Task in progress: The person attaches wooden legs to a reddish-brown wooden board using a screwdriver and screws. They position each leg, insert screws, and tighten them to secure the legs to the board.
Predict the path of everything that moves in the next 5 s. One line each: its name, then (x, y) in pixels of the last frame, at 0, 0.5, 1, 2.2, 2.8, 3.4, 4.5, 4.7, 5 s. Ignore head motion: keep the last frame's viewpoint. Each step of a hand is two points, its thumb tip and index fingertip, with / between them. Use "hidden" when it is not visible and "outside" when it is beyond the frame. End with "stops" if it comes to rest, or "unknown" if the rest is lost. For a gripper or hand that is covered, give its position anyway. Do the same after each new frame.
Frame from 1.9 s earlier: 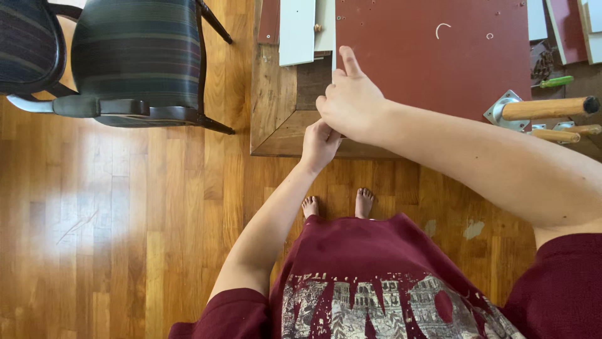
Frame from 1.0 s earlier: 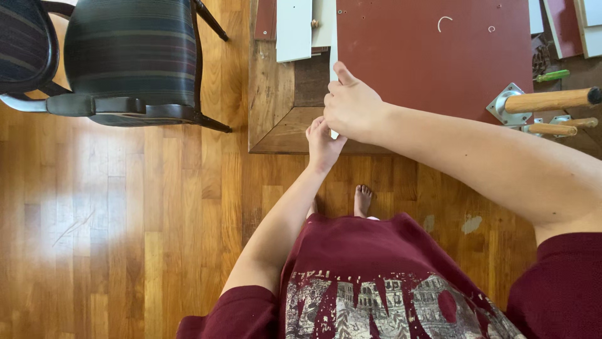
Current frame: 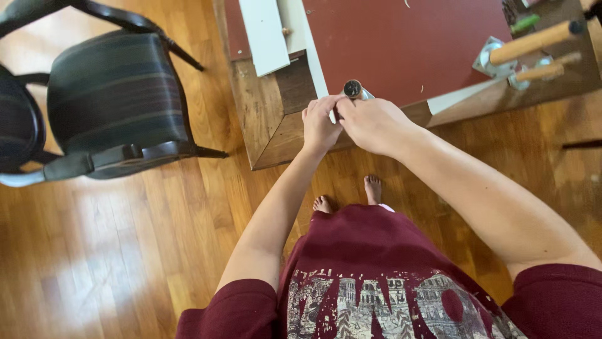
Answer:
black-handled screwdriver: hidden (343, 107) hidden hidden hidden (332, 107) (367, 100) (374, 98) (374, 104)
left hand: (344, 119)/(344, 98) (341, 115)/(342, 107) (342, 115)/(343, 105) (338, 121)/(339, 113) (338, 122)/(337, 105) (338, 123)/(337, 104) (337, 119)/(335, 110) (338, 114)/(336, 110) (345, 117)/(341, 107)
right hand: (343, 123)/(350, 113) (333, 113)/(354, 105) (334, 110)/(348, 103) (342, 115)/(344, 108) (342, 115)/(339, 107) (327, 113)/(342, 106) (332, 111)/(338, 102) (376, 105)/(379, 97) (379, 107)/(383, 98)

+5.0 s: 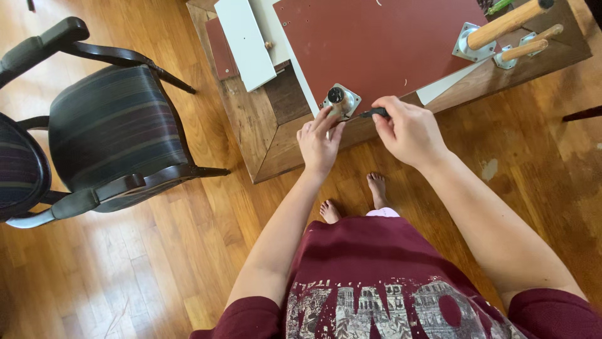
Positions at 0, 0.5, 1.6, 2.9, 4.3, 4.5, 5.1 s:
black-handled screwdriver: (370, 113) (382, 110) (374, 116) (360, 113) (358, 111) (360, 109) hidden
left hand: (343, 126)/(338, 117) (344, 121)/(340, 118) (350, 128)/(343, 122) (355, 126)/(351, 120) stops
right hand: (375, 115)/(377, 106) (388, 111)/(391, 102) (381, 117)/(380, 107) (361, 122)/(371, 108) (355, 119)/(365, 106) (358, 118)/(369, 103) (353, 120)/(359, 103)

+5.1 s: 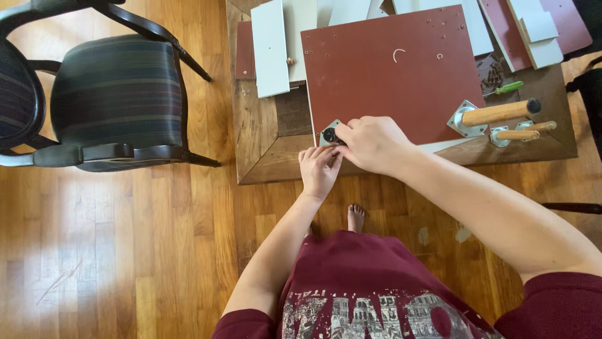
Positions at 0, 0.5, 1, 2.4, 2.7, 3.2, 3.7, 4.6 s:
black-handled screwdriver: hidden hidden (341, 141) (340, 144) (342, 141) (345, 144) (352, 141) (410, 178)
left hand: (340, 154)/(337, 149) (340, 155)/(336, 150) (340, 154)/(335, 149) (339, 155)/(335, 151) (340, 154)/(336, 150) (337, 159)/(324, 148) (329, 156)/(317, 143) (362, 199)/(368, 191)
right hand: (339, 149)/(348, 135) (336, 152)/(349, 141) (337, 147)/(349, 140) (335, 150)/(348, 142) (340, 151)/(348, 137) (342, 150)/(353, 145) (344, 145)/(354, 139) (421, 179)/(419, 175)

